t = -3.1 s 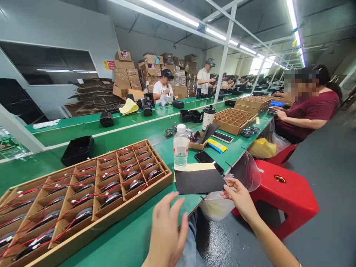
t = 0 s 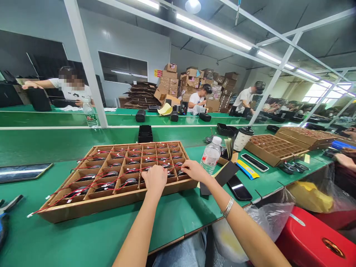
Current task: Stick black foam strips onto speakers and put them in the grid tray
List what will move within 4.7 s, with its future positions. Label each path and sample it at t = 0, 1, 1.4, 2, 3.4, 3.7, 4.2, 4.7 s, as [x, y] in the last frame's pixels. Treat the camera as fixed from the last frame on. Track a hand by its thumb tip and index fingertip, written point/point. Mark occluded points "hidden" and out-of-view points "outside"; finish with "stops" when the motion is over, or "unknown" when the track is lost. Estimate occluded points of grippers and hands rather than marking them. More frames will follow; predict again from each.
black speaker with red wire: [182, 174] [191, 208] stops
black speaker with red wire: [168, 176] [162, 211] [168, 205] stops
black foam sheet with yellow backing: [221, 177] [222, 178] [229, 184] [231, 191] [229, 189] [227, 188] [230, 188] [233, 189]
left hand: [167, 169]/[162, 173] [154, 199]/[153, 198] [183, 207]/[187, 200] [216, 159]/[210, 153] [215, 166]/[207, 153] [214, 167]/[207, 153] [215, 173]/[206, 153] [177, 217]/[179, 205]
right hand: [182, 169]/[181, 172] [204, 189]/[201, 193] [204, 192]/[204, 194] [205, 191]/[203, 183] [205, 191]/[202, 190] [204, 192]/[201, 189] [207, 195]/[203, 195] [204, 193]/[202, 195]

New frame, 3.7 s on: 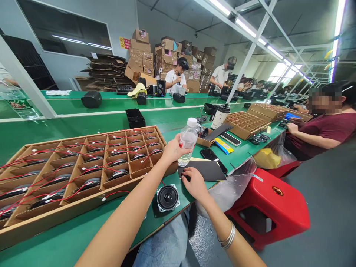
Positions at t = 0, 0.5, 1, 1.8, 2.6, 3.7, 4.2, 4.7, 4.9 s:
thin black foam strip: hidden hidden hidden hidden outside [173, 186] [174, 188] [183, 192] [187, 188]
left hand: [191, 150]/[183, 137] [191, 158]/[181, 137] [148, 218]/[150, 203] [158, 236]/[165, 220] [166, 210]/[167, 187] [166, 217]/[171, 185] [166, 217]/[171, 189] [166, 216]/[169, 193] [168, 215]/[170, 194]
right hand: [183, 176]/[180, 175] [186, 179]/[182, 180] [182, 178]/[181, 181] [190, 186]/[189, 190] [271, 247]/[268, 241] [174, 186]/[173, 191] [173, 187]/[173, 191] [180, 197]/[183, 199] [201, 191]/[197, 191]

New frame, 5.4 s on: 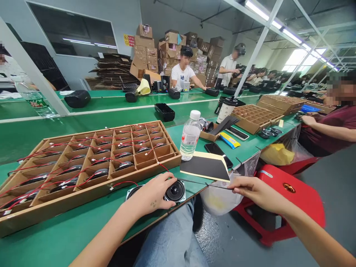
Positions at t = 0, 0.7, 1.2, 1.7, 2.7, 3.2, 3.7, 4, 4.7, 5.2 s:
black speaker with red wire: [175, 190] [176, 190] [176, 192] [178, 194] [179, 194] [181, 192] [179, 192] [179, 192] stops
thin black foam strip: [205, 184] [206, 206] [201, 207] [202, 175] [205, 205] [200, 191] [193, 172] [194, 174] [197, 185] [199, 190]
left hand: [172, 203]/[178, 182] [173, 201]/[183, 182] [174, 205]/[179, 181] [177, 212]/[177, 185] [178, 211]/[183, 183] [187, 204]/[184, 176] [171, 203]/[182, 175] [175, 207]/[179, 180] [177, 210]/[182, 183] [178, 211]/[184, 184]
right hand: [231, 187]/[227, 190] [229, 231]/[226, 236] [222, 230]/[218, 235] [224, 171]/[223, 173] [225, 224]/[223, 226] [217, 201]/[215, 205] [206, 164]/[206, 167] [209, 168]/[209, 171] [213, 190]/[214, 193] [212, 197]/[211, 200]

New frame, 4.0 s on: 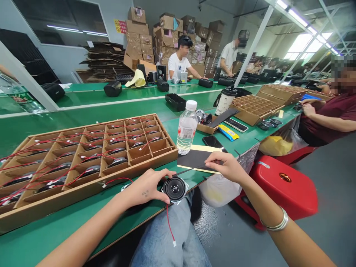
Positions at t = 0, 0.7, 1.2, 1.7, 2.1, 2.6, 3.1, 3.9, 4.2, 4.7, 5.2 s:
thin black foam strip: [190, 169] [194, 180] [195, 185] [195, 191] [192, 195] [186, 175] [186, 178] [184, 181] [181, 180] [180, 178] [183, 181]
left hand: [171, 203]/[175, 176] [173, 206]/[179, 178] [174, 207]/[180, 180] [176, 209]/[182, 181] [179, 209]/[186, 183] [175, 201]/[179, 174] [175, 204]/[176, 179] [177, 204]/[177, 180] [176, 203]/[175, 180] [176, 201]/[173, 180] [175, 201]/[176, 179]
right hand: [206, 163]/[206, 165] [211, 185]/[211, 188] [209, 192]/[208, 195] [206, 200]/[204, 204] [197, 204]/[198, 208] [194, 177]/[194, 179] [193, 181]/[194, 183] [189, 184]/[189, 186] [186, 183]/[182, 180] [184, 175]/[185, 174] [187, 181]/[188, 182]

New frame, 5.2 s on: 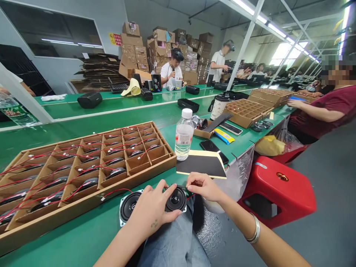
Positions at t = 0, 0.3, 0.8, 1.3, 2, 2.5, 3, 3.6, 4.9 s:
black speaker with red wire: [175, 200] [176, 200] [176, 199] [172, 193] stops
black speaker with red wire: [131, 208] [131, 208] [131, 208] [131, 208] [131, 208] [131, 208] [133, 208] [102, 246] [102, 245]
thin black foam strip: hidden hidden hidden hidden [179, 171] [240, 180] [258, 246] [126, 224] [120, 218]
left hand: [176, 210]/[176, 186] [177, 209]/[178, 187] [177, 209]/[184, 189] [174, 202]/[174, 182] [172, 201]/[171, 181] [173, 201]/[170, 180] [140, 215]/[138, 190] [120, 253]/[118, 212] [122, 256]/[116, 212]
right hand: [187, 187]/[188, 189] [187, 190]/[188, 193] [187, 192]/[187, 195] [188, 166]/[186, 171] [181, 171]/[178, 173] [271, 191]/[271, 195] outside/[259, 248] [120, 224]/[124, 226] [120, 217]/[121, 222]

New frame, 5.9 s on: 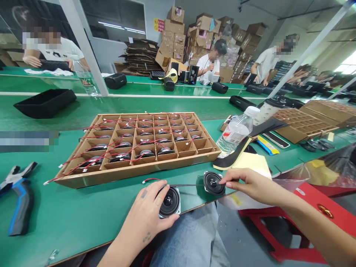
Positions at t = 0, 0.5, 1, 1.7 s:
thin black foam strip: [192, 185] [204, 199] [202, 224] [198, 178]
left hand: [169, 209]/[170, 187] [170, 208]/[174, 187] [172, 207]/[177, 188] [166, 223]/[174, 191]
right hand: [223, 183]/[220, 187] [234, 212]/[233, 218] [231, 263]/[224, 266] [222, 168]/[222, 170]

